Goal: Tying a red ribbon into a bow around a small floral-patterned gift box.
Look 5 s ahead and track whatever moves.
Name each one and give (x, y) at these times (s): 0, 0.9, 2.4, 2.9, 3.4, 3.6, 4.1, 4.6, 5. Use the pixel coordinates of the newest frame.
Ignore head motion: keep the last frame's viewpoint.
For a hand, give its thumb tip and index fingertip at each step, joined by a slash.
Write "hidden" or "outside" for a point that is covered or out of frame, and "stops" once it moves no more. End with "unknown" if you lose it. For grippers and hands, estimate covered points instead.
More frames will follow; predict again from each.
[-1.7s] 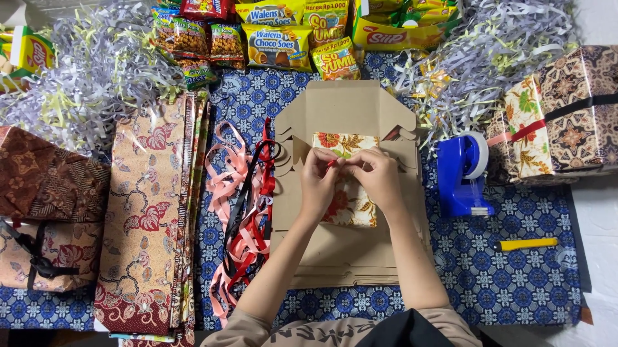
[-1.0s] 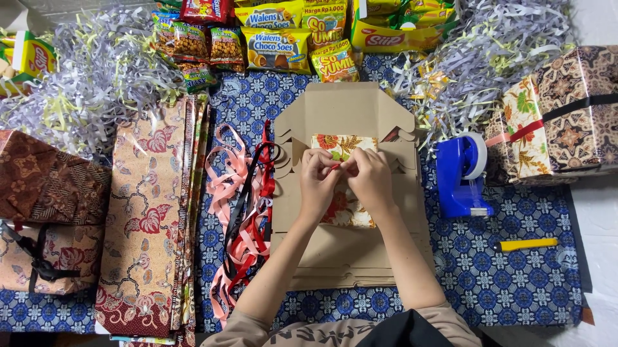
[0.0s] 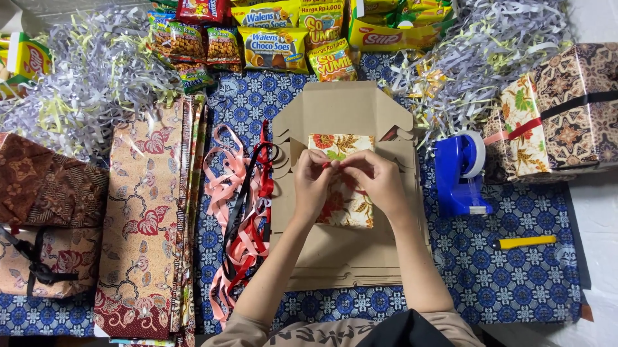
red ribbon: (334, 166) (337, 177) (335, 174) (333, 174) (338, 173) (340, 172) (340, 175) stops
left hand: (337, 161)/(327, 164) (330, 192)/(324, 193) (335, 205)/(338, 202) (332, 205)/(337, 203) (333, 204)/(337, 203) (333, 205)/(339, 204) (341, 205)/(340, 200) (357, 228)/(359, 218) (340, 190)/(337, 179)
right hand: (344, 168)/(343, 164) (345, 153)/(343, 153) (348, 174)/(350, 173) (347, 177)/(337, 164) (363, 162)/(362, 142) (378, 156)/(378, 133) (376, 165)/(370, 155) (370, 175)/(367, 171) (343, 216)/(354, 202)

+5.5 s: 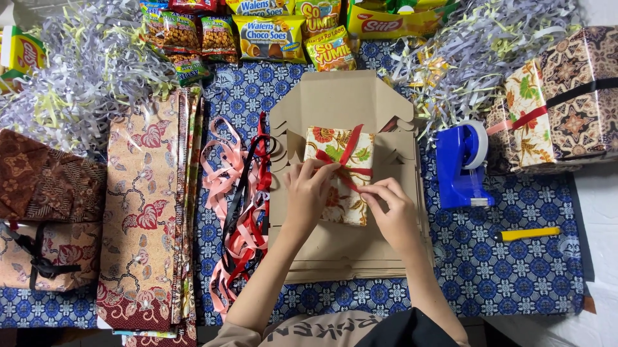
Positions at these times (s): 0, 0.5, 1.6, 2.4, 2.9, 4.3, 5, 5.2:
left hand: (328, 175)/(336, 166) (336, 171)/(335, 169) (322, 161)/(321, 148) (328, 164)/(330, 155) (335, 176)/(328, 173) (328, 171)/(328, 166) stops
right hand: (364, 194)/(359, 190) (354, 201)/(349, 198) (343, 172)/(344, 170) (352, 161)/(343, 158) (331, 159)/(334, 157) (354, 157)/(351, 153) (413, 122)/(419, 126) (403, 126)/(408, 129)

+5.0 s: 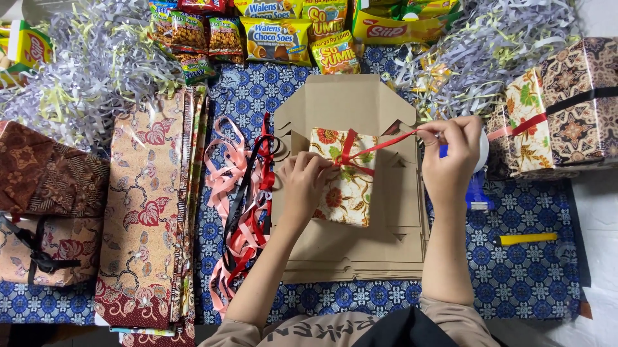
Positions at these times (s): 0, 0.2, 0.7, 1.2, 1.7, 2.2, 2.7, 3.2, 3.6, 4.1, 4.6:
red ribbon: (350, 159) (350, 160) (356, 160) (352, 171) (347, 164) (340, 173) (341, 181) (341, 175) stops
left hand: (331, 169)/(327, 167) (334, 170)/(327, 165) (334, 148)/(335, 147) (338, 179)/(333, 157) (312, 172)/(314, 169) (306, 221)/(307, 222) (289, 241)/(290, 242) (328, 189)/(319, 177) (331, 183)/(329, 180) (331, 189)/(333, 184) (334, 192)/(337, 191)
right hand: (417, 124)/(423, 129) (408, 128)/(413, 131) (378, 150)/(376, 147) (381, 153)/(377, 151) (415, 136)/(413, 133) (399, 125)/(400, 127) (380, 126)/(382, 126) (360, 164)/(355, 160) (346, 161)/(346, 161) (337, 158)/(346, 159) (335, 155)/(347, 157)

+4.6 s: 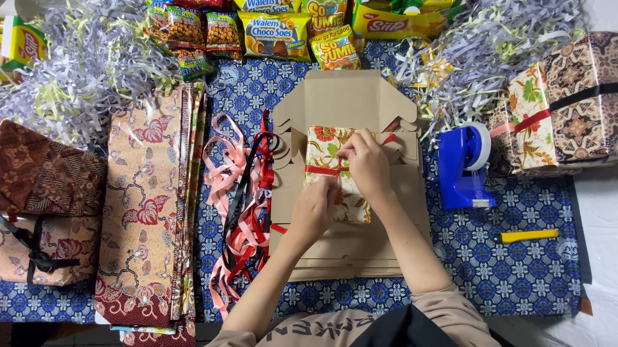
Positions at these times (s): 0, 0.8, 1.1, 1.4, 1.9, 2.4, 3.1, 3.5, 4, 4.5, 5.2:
red ribbon: (337, 171) (335, 169) (334, 168) (335, 168) (338, 171) (337, 169) (337, 169) (336, 168) (338, 156) (336, 150) (341, 157)
left hand: (334, 190)/(337, 189) (313, 192)/(318, 188) (327, 203)/(320, 185) (323, 184)/(316, 176) (342, 196)/(337, 196) (327, 189)/(330, 185) (325, 188)/(324, 190) (332, 191)/(335, 185) (334, 158)/(335, 153) (328, 150)/(331, 144) (335, 153)/(337, 148)
right hand: (335, 152)/(347, 154) (337, 152)/(350, 152) (337, 153)/(350, 152) (337, 153)/(350, 152) (336, 154)/(348, 155) (336, 153)/(349, 153) (336, 152)/(349, 153) (337, 153)/(350, 153) (336, 151)/(349, 151) (337, 155)/(344, 151) (343, 143)/(348, 139)

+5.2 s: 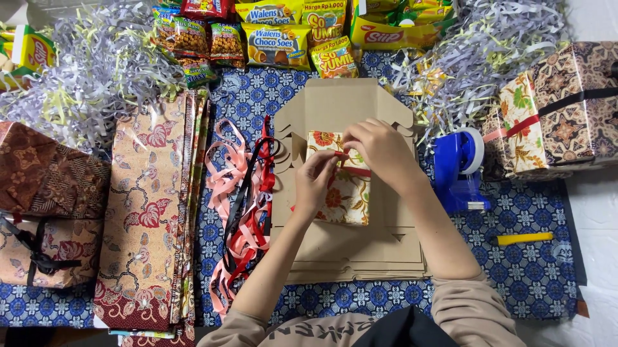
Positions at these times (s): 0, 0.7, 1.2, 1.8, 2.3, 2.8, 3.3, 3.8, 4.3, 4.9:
left hand: (337, 156)/(339, 151) (329, 149)/(331, 144) (332, 153)/(333, 147) (329, 153)/(330, 151) (336, 158)/(338, 146) (340, 165)/(341, 150) (343, 160)/(343, 154) (338, 156)/(342, 154) (339, 159)/(343, 156) (333, 155)/(324, 160)
right hand: (345, 146)/(349, 143) (339, 168)/(338, 167) (342, 161)/(348, 156) (343, 158)/(347, 157) (342, 155)/(346, 158) (341, 152)/(344, 160) (342, 153)/(349, 161) (344, 156)/(351, 153) (345, 151)/(345, 153) (344, 156)/(342, 153)

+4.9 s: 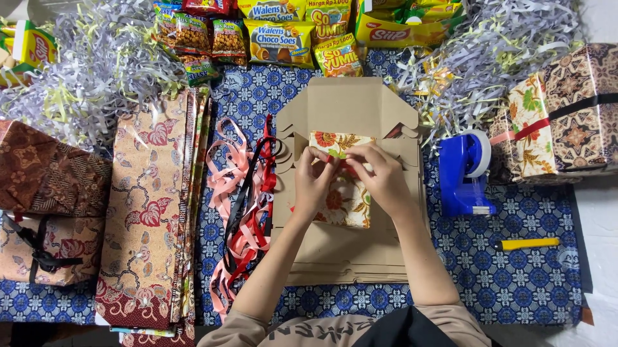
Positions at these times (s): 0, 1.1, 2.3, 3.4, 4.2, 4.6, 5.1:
left hand: (335, 158)/(325, 162) (339, 161)/(328, 164) (334, 161)/(326, 165) (336, 185)/(332, 189) (337, 197)/(338, 187) (368, 225)/(370, 207) (364, 239)/(363, 222)
right hand: (346, 159)/(344, 157) (345, 168)/(342, 165) (341, 168)/(340, 164) (337, 143)/(337, 144) (362, 146)/(357, 141) (366, 155)/(362, 144) (353, 193)/(352, 188)

